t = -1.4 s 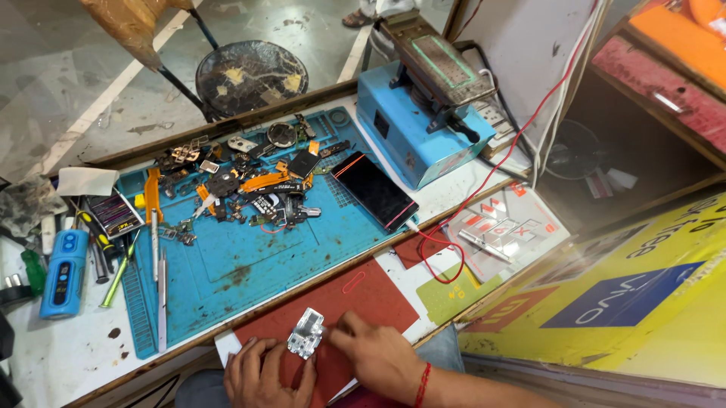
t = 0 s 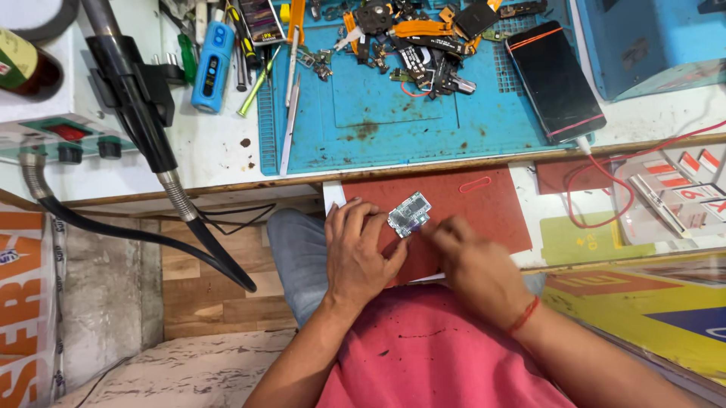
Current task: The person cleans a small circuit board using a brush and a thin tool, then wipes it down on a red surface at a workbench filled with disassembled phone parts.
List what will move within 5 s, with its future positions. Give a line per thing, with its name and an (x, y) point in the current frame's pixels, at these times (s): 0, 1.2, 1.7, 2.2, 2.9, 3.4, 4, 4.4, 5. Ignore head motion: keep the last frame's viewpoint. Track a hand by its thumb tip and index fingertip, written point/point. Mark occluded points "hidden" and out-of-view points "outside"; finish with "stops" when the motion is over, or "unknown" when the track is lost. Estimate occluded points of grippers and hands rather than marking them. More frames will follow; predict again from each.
purple and teal toothbrush: (437, 238) (448, 232) (446, 226) (438, 220) (441, 209) (446, 227) (447, 223) (450, 231) (439, 224)
right hand: (444, 252)/(422, 229) (482, 254)/(446, 225) (468, 250)/(446, 217) (457, 240)/(434, 207) (460, 226)/(435, 198) (467, 245)/(434, 214) (467, 238)/(438, 210) (473, 251)/(442, 217) (461, 241)/(428, 212)

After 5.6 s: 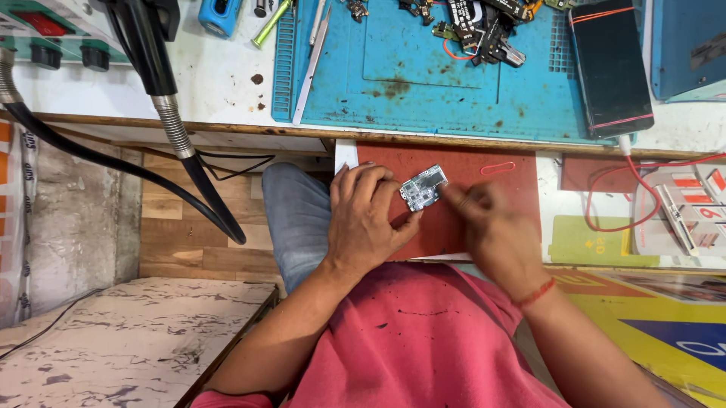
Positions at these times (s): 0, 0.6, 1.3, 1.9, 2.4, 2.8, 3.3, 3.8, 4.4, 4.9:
purple and teal toothbrush: (455, 197) (444, 211) (441, 210) (453, 212) (452, 194) (440, 204) (465, 196) (468, 188) (452, 202) (468, 193)
left hand: (416, 213)/(397, 186) (418, 211)/(400, 179) (417, 211)/(400, 180) (418, 208)/(399, 169) (417, 211)/(401, 170) (416, 214)/(403, 172) (417, 212)/(403, 174) (417, 214)/(403, 177) (413, 216)/(399, 187) (416, 216)/(399, 185)
right hand: (471, 212)/(443, 185) (464, 230)/(433, 199) (463, 230)/(428, 201) (472, 230)/(439, 198) (464, 210)/(436, 182) (460, 219)/(427, 189) (482, 214)/(453, 181) (487, 207)/(459, 175) (465, 219)/(442, 191) (485, 213)/(458, 178)

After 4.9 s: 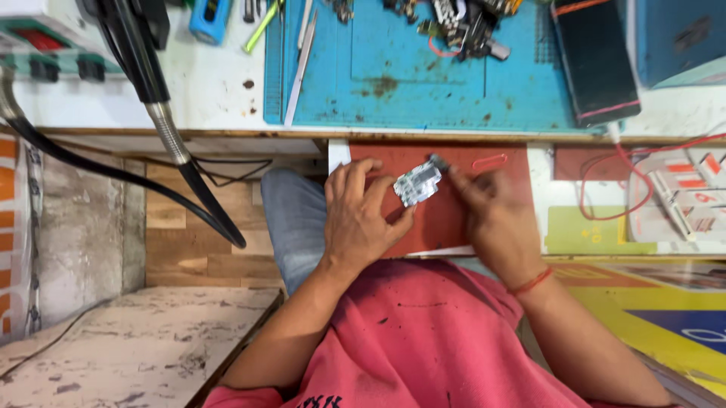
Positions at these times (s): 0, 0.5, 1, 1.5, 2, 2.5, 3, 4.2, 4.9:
purple and teal toothbrush: (461, 182) (454, 180) (469, 163) (473, 171) (487, 172) (486, 167) (454, 191) (489, 181) (470, 193)
left hand: (410, 208)/(392, 179) (411, 206)/(394, 177) (410, 206)/(395, 178) (424, 211)/(405, 180) (424, 208)/(411, 176) (422, 209)/(411, 178) (420, 205)/(405, 172) (413, 209)/(404, 175) (411, 206)/(400, 177)
right hand: (478, 201)/(450, 169) (470, 198)/(444, 166) (489, 174)/(459, 158) (489, 180)/(463, 163) (502, 182)/(473, 172) (479, 179)/(458, 172) (458, 205)/(432, 197) (491, 197)/(460, 184) (475, 208)/(441, 193)

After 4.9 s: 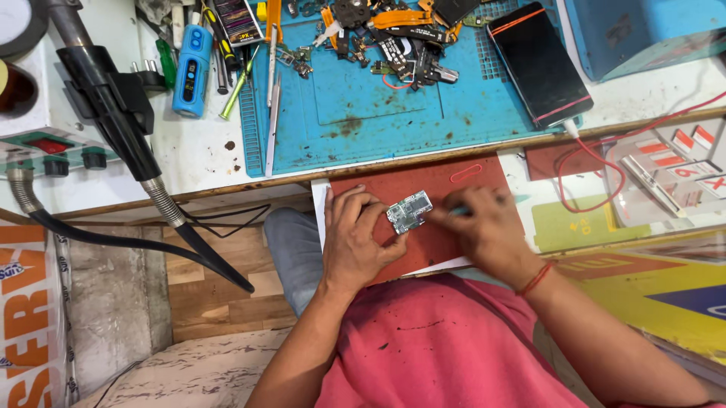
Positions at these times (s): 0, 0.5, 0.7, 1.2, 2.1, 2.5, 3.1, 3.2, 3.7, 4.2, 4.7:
small circuit board: (410, 212) (406, 199) (406, 195) (411, 200) (417, 203) (422, 202) (417, 209) (414, 209) (412, 203) stops
purple and teal toothbrush: (456, 211) (462, 205) (453, 199) (461, 189) (449, 203) (440, 219) (437, 242) (436, 230) (430, 232) (430, 231) (433, 227)
left hand: (401, 233)/(385, 208) (397, 221)/(383, 210) (387, 231)/(383, 197) (402, 222)/(395, 182) (415, 225)/(403, 184) (415, 220)/(399, 184) (407, 231)/(394, 194) (404, 229)/(392, 192) (404, 228)/(391, 187) (407, 227)/(394, 193) (408, 223)/(396, 188)
right hand: (463, 224)/(428, 216) (460, 216)/(435, 205) (460, 208)/(436, 197) (462, 200)/(443, 185) (458, 214)/(439, 186) (449, 239)/(431, 204) (448, 258)/(426, 224) (440, 242)/(421, 208) (447, 248)/(421, 216) (450, 249)/(429, 213) (457, 236)/(431, 206)

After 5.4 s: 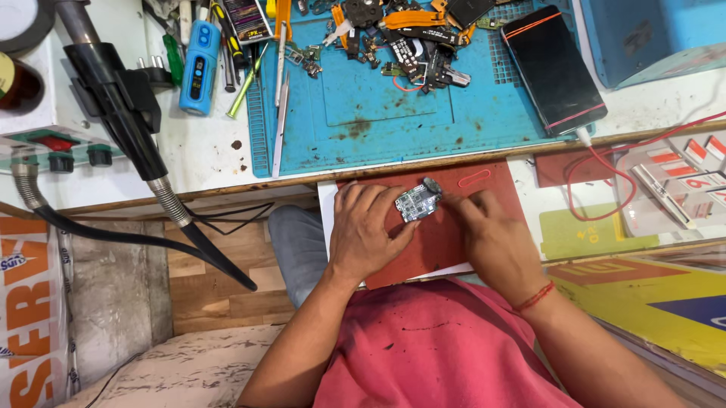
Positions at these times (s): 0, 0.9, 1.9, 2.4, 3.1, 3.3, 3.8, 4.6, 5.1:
right hand: (469, 233)/(440, 206) (466, 238)/(442, 209) (463, 233)/(432, 211) (455, 225)/(437, 208) (464, 229)/(444, 209) (466, 222)/(449, 207) (461, 221)/(446, 206) (465, 232)/(445, 218) (470, 224)/(455, 210)

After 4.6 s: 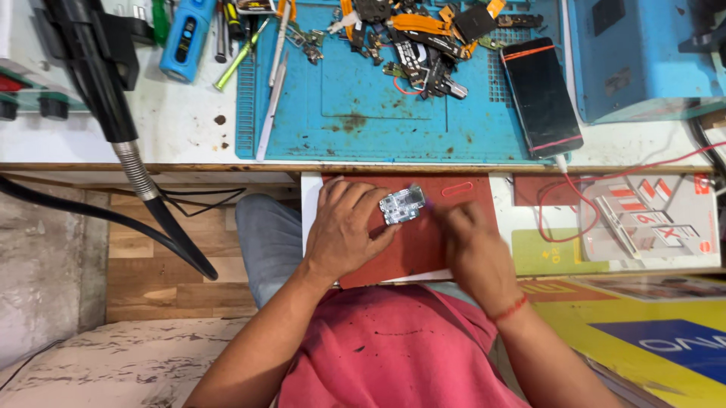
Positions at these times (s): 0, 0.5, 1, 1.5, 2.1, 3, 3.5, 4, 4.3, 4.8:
purple and teal toothbrush: (440, 214) (442, 215) (445, 205) (424, 228) (428, 231) (424, 229) (439, 211) (418, 232) (430, 220) (440, 217)
right hand: (446, 238)/(428, 223) (452, 231)/(438, 216) (456, 234)/(439, 219) (436, 243)/(417, 223) (448, 247)/(422, 222) (449, 247)/(424, 226) (454, 223)/(434, 207) (431, 245)/(415, 230) (436, 233)/(426, 219) (448, 241)/(427, 220)

